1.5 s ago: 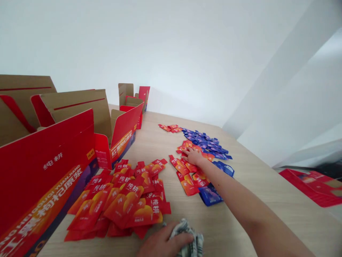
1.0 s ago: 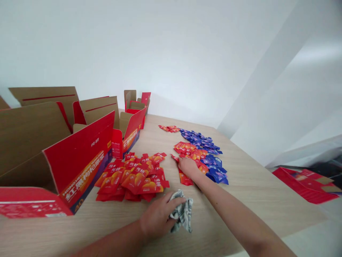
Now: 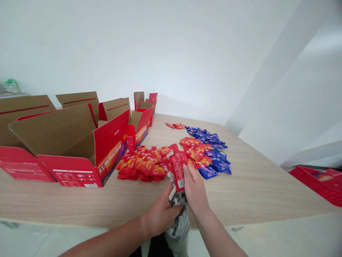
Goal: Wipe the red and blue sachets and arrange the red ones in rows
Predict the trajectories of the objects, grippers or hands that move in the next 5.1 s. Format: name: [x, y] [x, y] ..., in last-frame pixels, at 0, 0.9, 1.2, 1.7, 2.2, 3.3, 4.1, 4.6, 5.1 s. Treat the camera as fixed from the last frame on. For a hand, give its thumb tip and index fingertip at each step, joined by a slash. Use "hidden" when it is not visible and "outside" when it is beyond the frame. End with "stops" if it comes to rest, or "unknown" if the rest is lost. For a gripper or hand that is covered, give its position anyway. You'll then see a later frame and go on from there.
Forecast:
grey striped cloth: [178, 221] [135, 205] [149, 195] [170, 216] [159, 223] [134, 202] [135, 201] [172, 200] [166, 206]
red sachet: [178, 169] [149, 160] hidden hidden hidden hidden hidden hidden hidden
red sachet: hidden [188, 166] [192, 175] [178, 180] [176, 187] [149, 160] [145, 160] hidden hidden
red sachet: hidden hidden hidden hidden [202, 162] [202, 162] [199, 155] [165, 164] [149, 186]
left hand: [185, 208]/[188, 183] [136, 194]/[132, 185] [153, 190]/[150, 176] [175, 194]/[178, 186] [169, 180]/[170, 177] [128, 202]/[137, 190] [129, 201]/[134, 189] [167, 199]/[172, 191] [153, 176]/[164, 175]
right hand: [183, 165]/[176, 168] [187, 172]/[187, 167] [199, 182]/[193, 177] [185, 203]/[181, 185] [183, 189]/[176, 185] [151, 156]/[152, 156] [190, 155]/[191, 156] [177, 176]/[167, 176] [156, 214]/[165, 186]

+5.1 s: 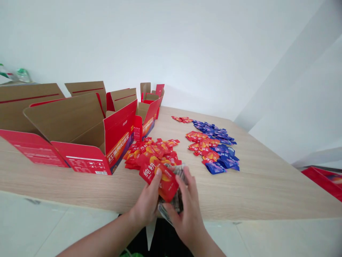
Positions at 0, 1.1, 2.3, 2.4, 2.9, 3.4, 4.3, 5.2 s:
grey striped cloth: [174, 196] [188, 197] [172, 202] [172, 202] [180, 201] [157, 179] [138, 190] [155, 203]
red sachet: [159, 176] [144, 140] hidden hidden hidden hidden hidden hidden
red sachet: hidden hidden [202, 150] [203, 151] [191, 184] [185, 178] [160, 159] hidden
red sachet: hidden hidden hidden hidden [212, 157] [212, 157] [212, 157] [188, 186]
left hand: [161, 167]/[172, 167] [148, 138]/[147, 140] [170, 195]/[179, 181] [170, 196]/[179, 181] [175, 187]/[184, 171] [152, 175]/[159, 160] [133, 185]/[134, 174] [147, 194]/[152, 182]
right hand: [164, 202]/[174, 177] [198, 190]/[194, 185] [201, 150]/[201, 147] [205, 149]/[203, 147] [201, 190]/[187, 185] [192, 182]/[185, 188] [163, 156]/[163, 151] [186, 199]/[182, 184]

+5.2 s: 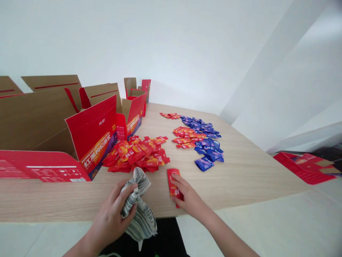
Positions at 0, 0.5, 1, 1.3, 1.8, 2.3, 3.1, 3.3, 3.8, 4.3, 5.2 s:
grey striped cloth: [139, 207] [172, 198] [184, 205] [151, 212] [131, 204] [132, 202] [141, 199] [172, 201] [162, 236] [134, 207] [147, 208]
red sachet: [174, 184] [186, 201] [205, 201] [203, 181] [147, 158] hidden hidden hidden hidden hidden hidden
red sachet: hidden hidden hidden hidden hidden [181, 145] [187, 176] [179, 195] [170, 191] [160, 132] hidden
red sachet: hidden hidden hidden hidden hidden hidden [184, 161] [186, 164] [186, 164] [186, 164] [180, 170]
left hand: [131, 199]/[136, 185] [172, 187]/[181, 182] [176, 204]/[192, 192] [137, 210]/[154, 194] [126, 194]/[135, 178] [126, 193]/[135, 178] [135, 194]/[143, 180] [162, 201]/[173, 189] [167, 193]/[171, 176] [132, 191]/[134, 172] [143, 191]/[148, 172]
right hand: [174, 196]/[170, 182] [182, 224]/[179, 207] [208, 197]/[199, 193] [216, 184]/[210, 178] [146, 165]/[146, 156] [183, 149]/[180, 140] [188, 172]/[182, 176] [178, 178]/[168, 187] [180, 177]/[171, 174] [161, 137]/[154, 138] [182, 173]/[176, 168]

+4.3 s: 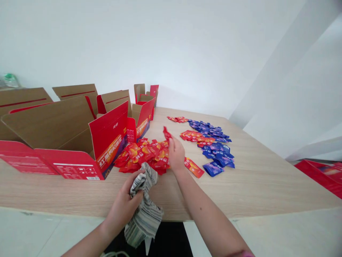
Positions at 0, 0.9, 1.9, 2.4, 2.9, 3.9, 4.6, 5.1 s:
grey striped cloth: [143, 207] [156, 208] [155, 246] [186, 208] [140, 203] [139, 185] [142, 199] [153, 205]
red sachet: [193, 168] [188, 173] [183, 203] [190, 175] [176, 164] [160, 152] stops
red sachet: hidden hidden hidden hidden hidden [185, 136] [186, 176] [185, 203]
red sachet: hidden hidden hidden hidden hidden hidden [194, 164] [195, 172]
left hand: [142, 191]/[144, 173] [152, 192]/[157, 174] [183, 202]/[185, 196] [180, 224]/[193, 214] [136, 184]/[139, 178] [136, 185]/[137, 179] [137, 183]/[138, 178] [150, 192]/[154, 185]
right hand: [169, 140]/[163, 141] [190, 176]/[184, 172] [186, 183]/[176, 181] [194, 168]/[179, 168] unknown

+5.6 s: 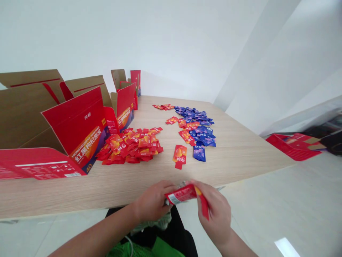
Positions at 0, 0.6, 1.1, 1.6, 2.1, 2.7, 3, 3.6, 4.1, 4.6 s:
grey striped cloth: [158, 216] [140, 198] [127, 199] [127, 197] [134, 198] [165, 194] [163, 205] [123, 186] [122, 193] [123, 193]
red sachet: [187, 194] [177, 173] [129, 149] hidden hidden hidden hidden hidden hidden hidden
red sachet: [180, 155] [180, 155] [180, 155] [177, 154] [176, 176] [182, 174] [173, 193] [159, 129] [136, 144] [136, 144]
red sachet: [187, 137] [187, 137] [187, 137] [187, 137] [187, 137] [187, 137] [187, 137] [187, 137] [187, 137] [168, 156]
left hand: [168, 200]/[182, 195] [135, 183]/[142, 173] [123, 183]/[129, 173] [124, 182]/[129, 173] [132, 185]/[139, 176] [164, 190]/[174, 183] [160, 174]/[163, 170] [121, 177]/[124, 168] stops
right hand: [195, 194]/[186, 183] [184, 167]/[179, 171] [124, 157]/[122, 145] [170, 159]/[171, 152] [175, 194]/[173, 175] [189, 173]/[180, 171] [185, 179]/[178, 179] [163, 131]/[160, 126] [155, 148]/[155, 139] [171, 165]/[167, 156]

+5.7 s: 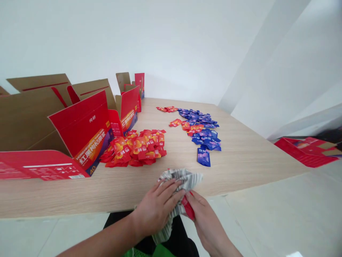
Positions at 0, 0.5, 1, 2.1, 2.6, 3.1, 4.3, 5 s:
grey striped cloth: [175, 194] [135, 198] [133, 199] hidden hidden [138, 179] [172, 202] [169, 188]
red sachet: [187, 206] [170, 151] [127, 152] hidden hidden hidden hidden hidden
red sachet: [175, 123] [175, 123] [175, 123] [174, 133] [175, 157] [175, 157] [166, 183] hidden
red sachet: hidden hidden [180, 124] [181, 129] [189, 149] stops
small bunch of red sachets: [196, 129] [196, 129] [196, 129] [196, 129] [191, 129] [182, 138] [184, 149] [184, 149]
left hand: [162, 207]/[182, 190] [125, 197]/[140, 177] [125, 196]/[140, 177] unknown
right hand: [186, 189]/[176, 187] [174, 156]/[169, 152] [121, 155]/[127, 150] [174, 139]/[174, 135] [187, 129]/[189, 125] [176, 145]/[176, 138] [173, 203]/[167, 181] [168, 185]/[162, 183]

